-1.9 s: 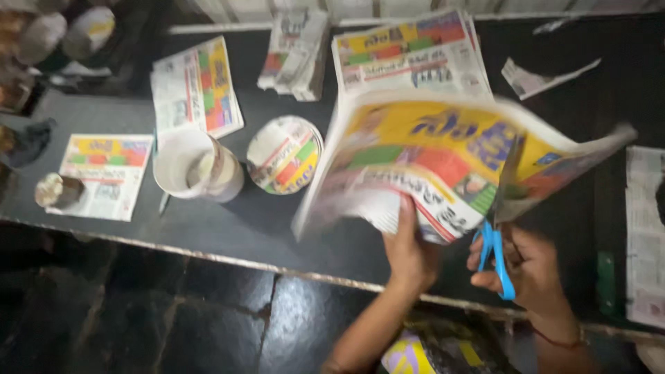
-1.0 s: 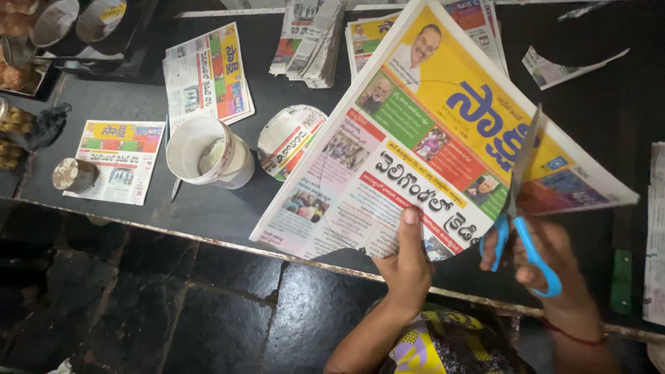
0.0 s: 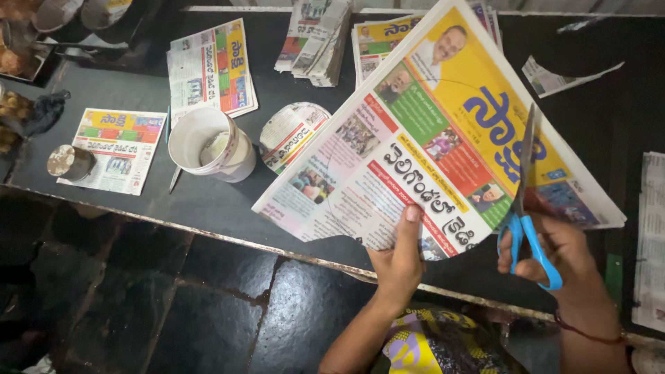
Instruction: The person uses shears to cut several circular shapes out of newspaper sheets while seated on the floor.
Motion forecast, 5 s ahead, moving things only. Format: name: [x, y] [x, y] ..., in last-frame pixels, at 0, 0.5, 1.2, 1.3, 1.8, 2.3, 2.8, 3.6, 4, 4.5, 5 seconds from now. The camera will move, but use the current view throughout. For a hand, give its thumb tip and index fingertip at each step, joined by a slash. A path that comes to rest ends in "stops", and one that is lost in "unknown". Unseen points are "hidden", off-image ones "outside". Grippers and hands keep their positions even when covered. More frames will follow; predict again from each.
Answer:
blue-handled scissors: [519, 208] [520, 205] [527, 208] [534, 209] [530, 214] [525, 213] [524, 216] [519, 219] [498, 233] stops
newspaper sheet with circular cut: [431, 151] [429, 154] [426, 157] [428, 162] [427, 166] [427, 176] [422, 185] stops
left hand: [412, 212]/[411, 198] [408, 211]/[405, 193] [407, 217]/[404, 200] [409, 219]/[407, 201] [403, 218]/[402, 196] [397, 221]/[396, 196] [396, 227]/[399, 206] [390, 220]/[392, 205] [365, 206]/[376, 222] [362, 203]/[373, 212] [364, 203]/[373, 216]
right hand: [519, 270]/[504, 243] [531, 264]/[509, 240] [548, 270]/[523, 244] [564, 275]/[524, 244] [558, 281]/[520, 242] [542, 281]/[515, 245] [546, 280]/[513, 247] [521, 279]/[516, 251] [495, 290]/[492, 268] [487, 280]/[483, 264] [491, 283]/[488, 269]

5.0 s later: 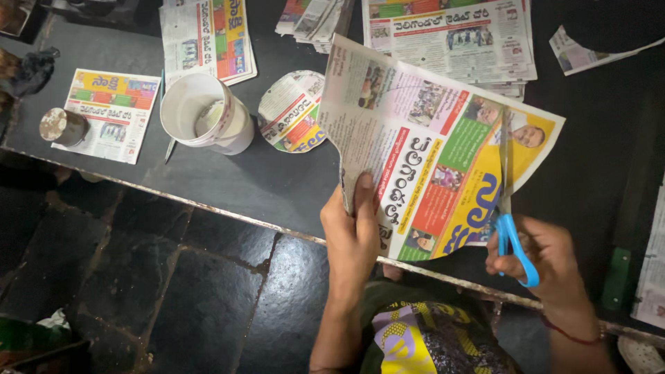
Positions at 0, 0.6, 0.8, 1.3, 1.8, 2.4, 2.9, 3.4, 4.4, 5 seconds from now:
blue-handled scissors: [505, 210] [513, 208] [520, 204] [508, 212] [515, 210] [515, 213] [521, 211] [522, 212] [526, 228] [503, 219]
newspaper sheet with circular cut: [431, 161] [440, 171] [440, 170] [440, 179] [424, 167] [426, 173] [429, 176] [429, 190] [415, 209] [394, 217]
left hand: [366, 179]/[375, 193] [371, 187]/[378, 192] [368, 187]/[376, 198] [372, 197]/[379, 200] [360, 187]/[371, 184] [362, 190]/[370, 192] [369, 193]/[374, 203] [370, 198]/[376, 208] [369, 200]/[376, 216] [351, 218]/[362, 227]
right hand: [496, 262]/[493, 246] [512, 265]/[497, 227] [509, 263]/[501, 224] [512, 275]/[495, 239] [514, 273]/[516, 243] [508, 269]/[509, 246] [521, 271]/[515, 245] [538, 276]/[527, 249] [557, 266]/[542, 262] [521, 270]/[507, 242]

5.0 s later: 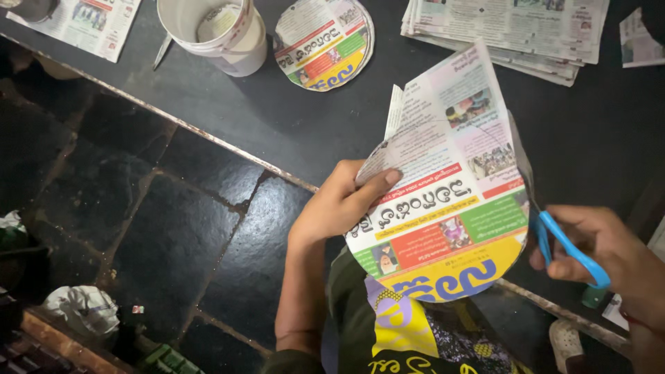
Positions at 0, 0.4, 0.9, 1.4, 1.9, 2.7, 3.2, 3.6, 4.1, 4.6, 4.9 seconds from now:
blue-handled scissors: [538, 213] [540, 214] [536, 224] [538, 227] [537, 221] [545, 219] [559, 209] [551, 202] [534, 197] [533, 195] [519, 195]
newspaper sheet with circular cut: [445, 187] [443, 189] [439, 198] [439, 210] [448, 215] [465, 226] [470, 218] [466, 218] [464, 221] [455, 219] [450, 227]
left hand: [397, 176]/[401, 189] [393, 178]/[394, 191] [398, 186]/[397, 200] [401, 193]/[400, 204] [404, 193]/[398, 206] [419, 199]/[411, 213] [422, 192]/[411, 206] [423, 190]/[408, 206] [418, 193]/[397, 206] [413, 189]/[383, 201] [411, 196]/[392, 208]
right hand: [545, 268]/[530, 236] [543, 273]/[538, 245] [543, 282]/[525, 245] [558, 286]/[547, 248] [544, 281]/[539, 244] [574, 278]/[544, 240] [581, 271]/[581, 236] [577, 260]/[578, 230] [563, 259]/[549, 222] [563, 251]/[562, 225] [556, 255]/[545, 222]

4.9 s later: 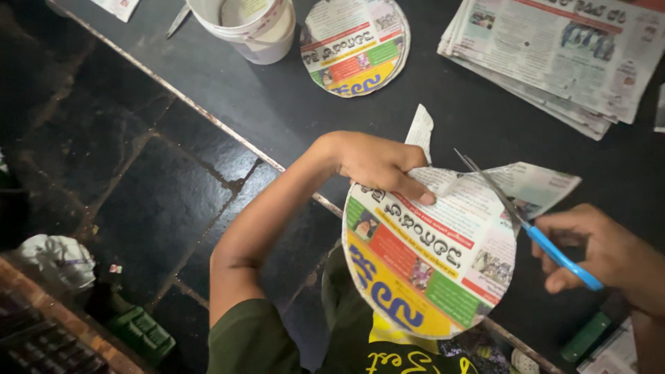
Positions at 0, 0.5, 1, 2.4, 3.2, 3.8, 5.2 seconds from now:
blue-handled scissors: [528, 226] [517, 233] [516, 236] [554, 257] [540, 248] stops
newspaper sheet with circular cut: [442, 239] [513, 204] [502, 214] [431, 210] [419, 212] [447, 207] [439, 198]
round newspaper cutout: hidden [420, 251] [414, 261] [352, 50] stops
left hand: [430, 205]/[404, 212] [421, 204]/[400, 213] [421, 213]/[389, 213] [319, 46]/[294, 37] [396, 166]/[386, 134] [399, 165]/[393, 115] [431, 122]/[407, 118]
right hand: [547, 290]/[541, 256] [538, 289]/[536, 261] [538, 286]/[548, 266] [518, 265]/[534, 286] [410, 199]/[438, 175] [535, 193]/[539, 191] [507, 190]/[520, 196]

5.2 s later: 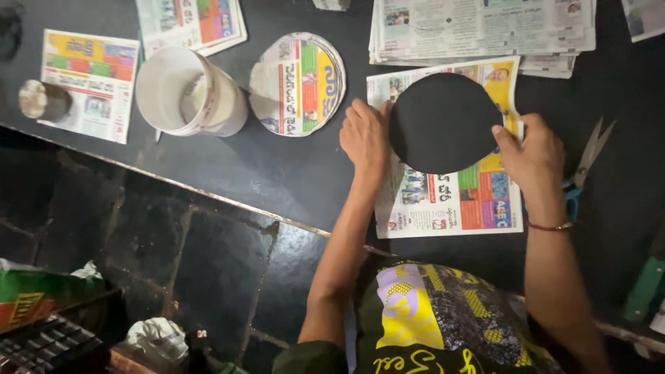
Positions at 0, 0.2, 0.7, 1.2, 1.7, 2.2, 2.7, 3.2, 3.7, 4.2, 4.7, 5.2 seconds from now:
newspaper sheet with circular cut: [447, 161] [444, 152] [434, 163] [407, 171] [502, 194] [664, 243] [649, 224] [655, 211] [655, 207] [660, 217] stops
left hand: [388, 104]/[364, 113] [385, 102]/[364, 113] [383, 104]/[360, 112] [374, 119]/[366, 123] [510, 147]/[493, 157] outside outside outside outside outside outside [503, 118]/[481, 110]
right hand: [495, 129]/[515, 127] [500, 122]/[512, 122] [483, 153]/[493, 149] [485, 159]/[489, 156] [662, 255]/[648, 254] outside outside outside outside outside outside [651, 254]/[637, 242]

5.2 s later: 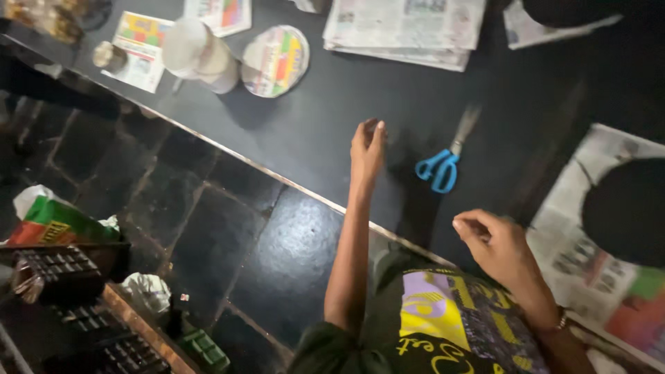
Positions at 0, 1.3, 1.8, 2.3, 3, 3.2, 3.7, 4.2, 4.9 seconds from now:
blue-handled scissors: [454, 152] [454, 171] [451, 185] [407, 238] [385, 218] [388, 219] [386, 215] [378, 204] [391, 212]
folded newspaper sheet: [405, 23] [379, 105] [375, 139] [399, 141] [396, 156] [395, 151] [390, 153] stops
left hand: [381, 124]/[376, 119] [339, 171]/[348, 180] [343, 198]/[354, 199] [360, 190]/[367, 194] [360, 203]/[365, 207] [360, 199]/[366, 203] [354, 197]/[361, 202] [352, 199]/[358, 207] [365, 198]/[361, 228]
right hand: [457, 224]/[458, 219] [415, 191]/[444, 193] [435, 203]/[442, 198] [398, 256]/[396, 257] [377, 236]/[375, 244] [376, 235]/[379, 240] [374, 229]/[377, 234] [366, 218]/[366, 218] [382, 208]/[373, 226]

